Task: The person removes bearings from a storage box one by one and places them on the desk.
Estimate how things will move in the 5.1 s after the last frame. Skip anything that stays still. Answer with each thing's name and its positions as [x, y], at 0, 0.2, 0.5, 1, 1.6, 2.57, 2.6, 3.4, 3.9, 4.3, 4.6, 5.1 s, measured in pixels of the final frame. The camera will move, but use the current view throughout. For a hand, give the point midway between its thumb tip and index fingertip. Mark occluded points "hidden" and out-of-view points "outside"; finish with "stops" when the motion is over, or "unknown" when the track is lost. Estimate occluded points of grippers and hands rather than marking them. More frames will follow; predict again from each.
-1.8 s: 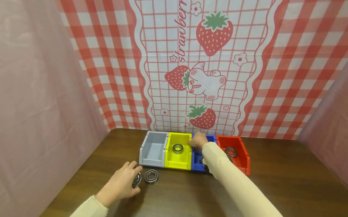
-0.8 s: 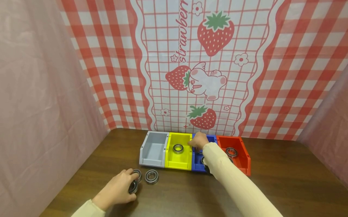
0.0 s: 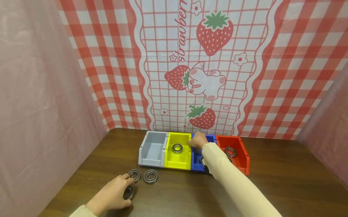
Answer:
left hand: [135, 193] [135, 194] [135, 194] [135, 195] [144, 182] [167, 161] [168, 160] [182, 152] [185, 149] [186, 148] [187, 148] [185, 150]

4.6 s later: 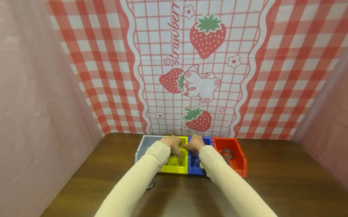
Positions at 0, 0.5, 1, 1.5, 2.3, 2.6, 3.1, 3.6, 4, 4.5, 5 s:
steel ball bearing: [174, 154] [174, 154] [175, 155] [177, 155] [179, 153] [179, 154] [178, 155] [178, 155] [177, 155] [172, 153] [163, 160]
left hand: [184, 151] [181, 153] [182, 155] [181, 157] [183, 157] [184, 156] [185, 155] [185, 154] [185, 154] [180, 154] [171, 159]

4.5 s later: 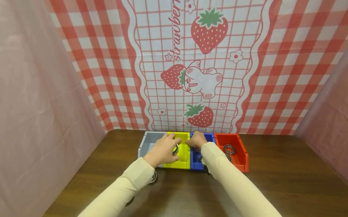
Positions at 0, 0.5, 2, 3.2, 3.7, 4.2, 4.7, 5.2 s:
steel ball bearing: [175, 149] [166, 156] [153, 180] [148, 192] [148, 194] [148, 194] stops
left hand: [182, 150] [173, 155] [160, 180] [156, 192] [155, 194] [155, 193] [169, 162] [180, 147]

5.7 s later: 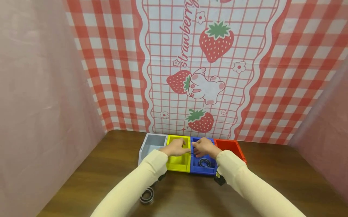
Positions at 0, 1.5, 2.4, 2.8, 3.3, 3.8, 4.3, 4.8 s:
steel ball bearing: [205, 163] [205, 163] [205, 163] [203, 161] [201, 159] stops
right hand: [196, 145] [203, 156] [204, 161] [204, 159] [202, 160] stops

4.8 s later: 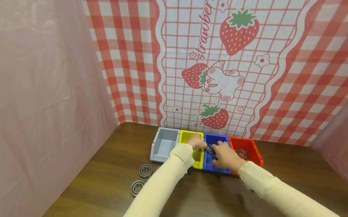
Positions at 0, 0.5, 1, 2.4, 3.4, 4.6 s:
steel ball bearing: [215, 155] [219, 160] [226, 169] [260, 191] [263, 193] [264, 194]
right hand: [215, 157] [218, 161] [225, 170] [257, 192] [257, 193] [217, 149]

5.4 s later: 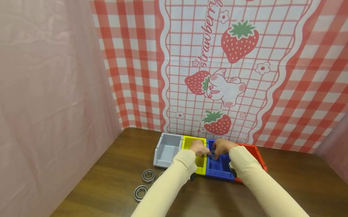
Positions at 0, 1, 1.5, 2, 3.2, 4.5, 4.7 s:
steel ball bearing: [213, 154] [214, 154] hidden hidden [216, 156] [226, 164] [228, 165]

